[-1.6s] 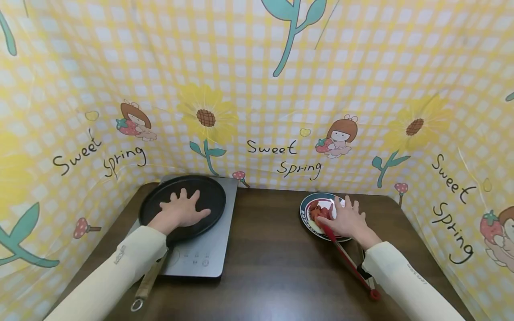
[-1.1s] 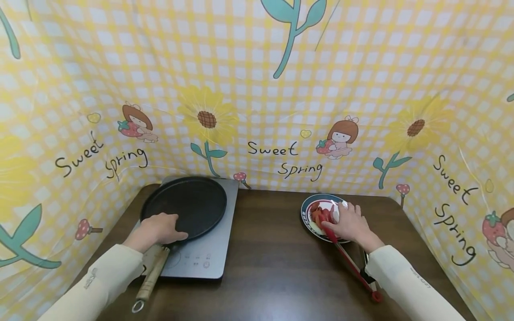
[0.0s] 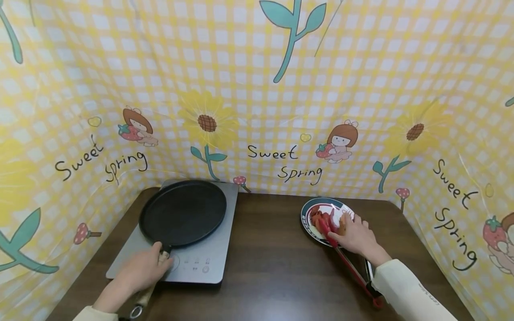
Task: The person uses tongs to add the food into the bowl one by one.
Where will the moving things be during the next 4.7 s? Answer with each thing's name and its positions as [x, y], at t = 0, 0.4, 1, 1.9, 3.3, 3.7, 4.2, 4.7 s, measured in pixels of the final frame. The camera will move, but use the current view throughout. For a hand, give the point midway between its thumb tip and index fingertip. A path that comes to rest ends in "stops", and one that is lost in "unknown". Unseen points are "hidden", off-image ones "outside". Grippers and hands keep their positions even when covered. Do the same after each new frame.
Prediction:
red tongs: [353, 266] [353, 266] [354, 254] [354, 250] [357, 242] [355, 238] stops
right hand: [326, 224] [329, 230] [342, 246] [347, 261] [349, 243] [347, 244] stops

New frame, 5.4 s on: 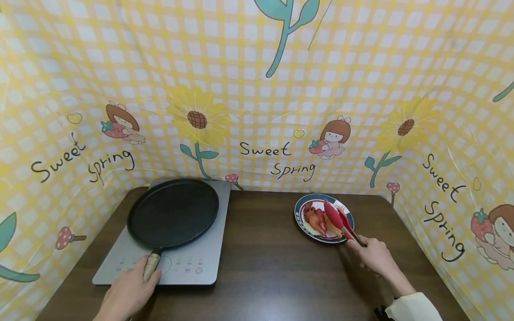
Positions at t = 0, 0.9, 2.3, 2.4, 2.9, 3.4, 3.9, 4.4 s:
red tongs: [349, 232] [344, 233] [303, 231] [297, 230] [273, 231] [256, 231] [242, 232] [236, 231]
red and white sushi piece: [330, 207] [321, 200] [274, 197] [267, 197] [244, 201] [224, 202] [210, 204] [205, 206]
right hand: [338, 240] [332, 239] [294, 238] [289, 239] [268, 239] [250, 238] [237, 240] [230, 238]

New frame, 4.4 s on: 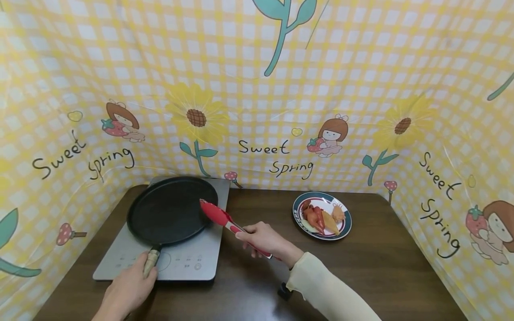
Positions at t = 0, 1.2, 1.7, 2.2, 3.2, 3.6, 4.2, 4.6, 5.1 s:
red tongs: [234, 228] [224, 219] [218, 216] [214, 216] [208, 209] [207, 207] [205, 205] [205, 203] [213, 204]
red and white sushi piece: [204, 203] [201, 200] [196, 199] [193, 200] [187, 196] [188, 194] stops
right hand: [228, 235] [217, 227] [213, 225] [210, 225] [205, 216] [204, 214] [202, 213] [202, 212] [211, 212]

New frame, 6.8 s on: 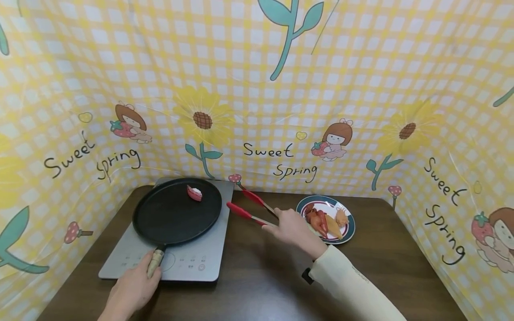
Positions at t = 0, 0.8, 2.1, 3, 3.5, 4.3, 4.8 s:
red tongs: [265, 216] [298, 230] [332, 235] [335, 232] [335, 232] [340, 231] [342, 231]
right hand: [260, 221] [291, 233] [325, 239] [329, 240] stops

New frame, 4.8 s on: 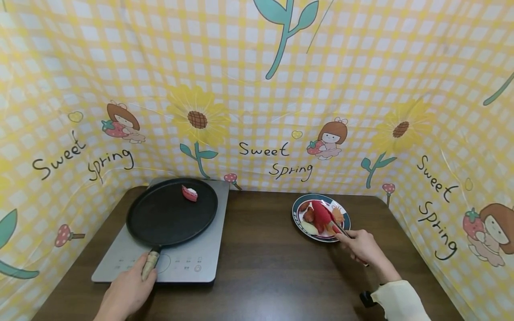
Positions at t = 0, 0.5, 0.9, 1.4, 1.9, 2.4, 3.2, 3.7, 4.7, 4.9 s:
red tongs: [338, 229] [340, 228] [339, 229] [337, 229] [334, 230] [329, 229] [314, 225] [299, 225] [256, 222] [249, 222]
reddish-orange food piece: [320, 222] [320, 218] [320, 220] [320, 220] [318, 221] [313, 215] [294, 212] [279, 210] [236, 211] [228, 211]
right hand: [327, 237] [329, 234] [328, 235] [328, 232] [322, 235] [318, 234] [303, 232] [287, 228] [245, 226] [237, 226]

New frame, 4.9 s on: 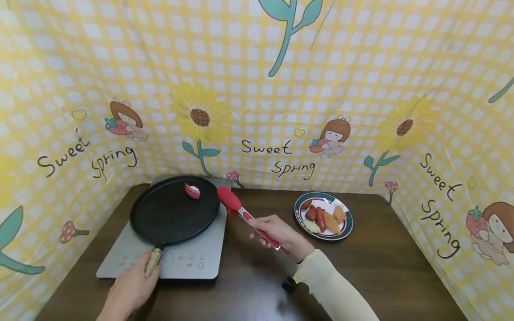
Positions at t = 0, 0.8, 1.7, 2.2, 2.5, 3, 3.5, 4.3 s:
red tongs: [251, 219] [231, 220] [209, 211] [205, 210] [204, 208] [199, 204] [197, 201] [193, 202]
reddish-orange food piece: [230, 209] [211, 213] [199, 210] [196, 209] [195, 207] [189, 202] [187, 196] [184, 191]
right hand: [239, 224] [218, 221] [206, 224] [202, 219] [200, 218] [195, 214] [194, 211] [190, 211]

